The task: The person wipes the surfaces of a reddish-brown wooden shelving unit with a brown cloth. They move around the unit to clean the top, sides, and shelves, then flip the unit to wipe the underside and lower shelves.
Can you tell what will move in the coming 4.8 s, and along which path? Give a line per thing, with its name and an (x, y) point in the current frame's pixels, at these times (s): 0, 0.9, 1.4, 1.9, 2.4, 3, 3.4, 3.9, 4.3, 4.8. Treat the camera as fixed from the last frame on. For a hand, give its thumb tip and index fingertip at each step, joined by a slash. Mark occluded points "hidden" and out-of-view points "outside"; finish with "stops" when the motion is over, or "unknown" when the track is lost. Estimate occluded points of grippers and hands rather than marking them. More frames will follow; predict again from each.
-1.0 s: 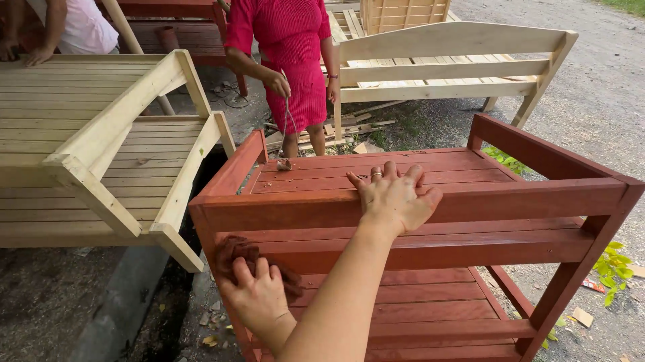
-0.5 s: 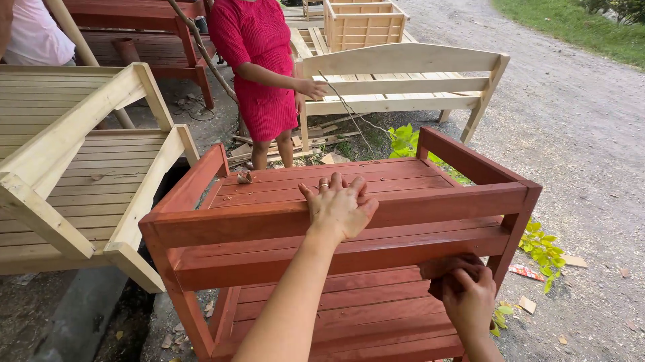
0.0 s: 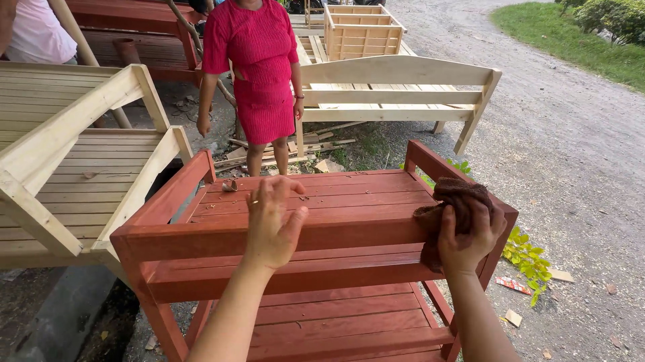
brown cloth: (453, 209) (156, 237) (246, 255) (465, 244) (498, 259) (496, 273) (474, 280) (478, 321) outside outside
left hand: (304, 211)/(298, 194) (121, 212)/(155, 220) (122, 236)/(140, 243) (416, 236)/(407, 225) (449, 233)/(440, 225) (453, 241)/(442, 232) (415, 239)/(408, 229) (486, 340)/(463, 337) outside outside
right hand: (450, 204)/(466, 196) (126, 260)/(122, 243) (242, 271)/(240, 268) (461, 257)/(477, 250) (489, 270)/(509, 264) (493, 295)/(509, 283) (495, 315)/(494, 297) (489, 341)/(482, 338) outside outside

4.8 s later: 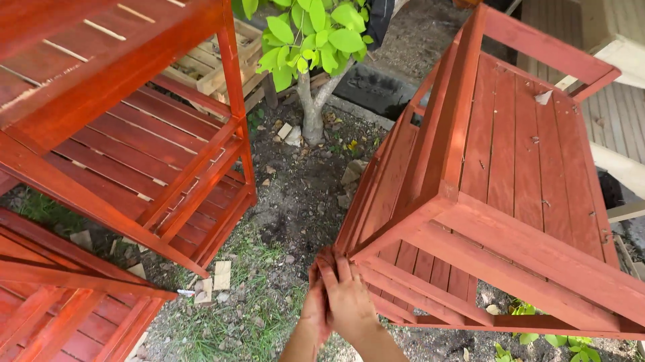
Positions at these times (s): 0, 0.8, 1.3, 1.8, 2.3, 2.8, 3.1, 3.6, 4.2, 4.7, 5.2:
brown cloth: (326, 261) (353, 246) (370, 238) (378, 210) (367, 242) (391, 194) (374, 225) (379, 219) (399, 159) (409, 122) (415, 120)
left hand: (325, 251)/(331, 232) (365, 241)/(358, 225) (379, 261)/(373, 221) (394, 221)/(373, 191) (379, 265)/(367, 231) (405, 210)/(393, 179) (383, 198)/(385, 212) (363, 179)/(360, 180) (365, 171)/(365, 163) (373, 158)/(376, 145) (365, 158)/(368, 148)
right hand: (329, 288)/(321, 257) (377, 315)/(364, 287) (314, 284)/(308, 272) (326, 289)/(322, 278) (316, 288)/(310, 275) (340, 266)/(351, 238) (363, 235)/(386, 222) (363, 212)/(405, 226) (383, 162)/(421, 158) (393, 123)/(427, 121) (393, 120)/(422, 111)

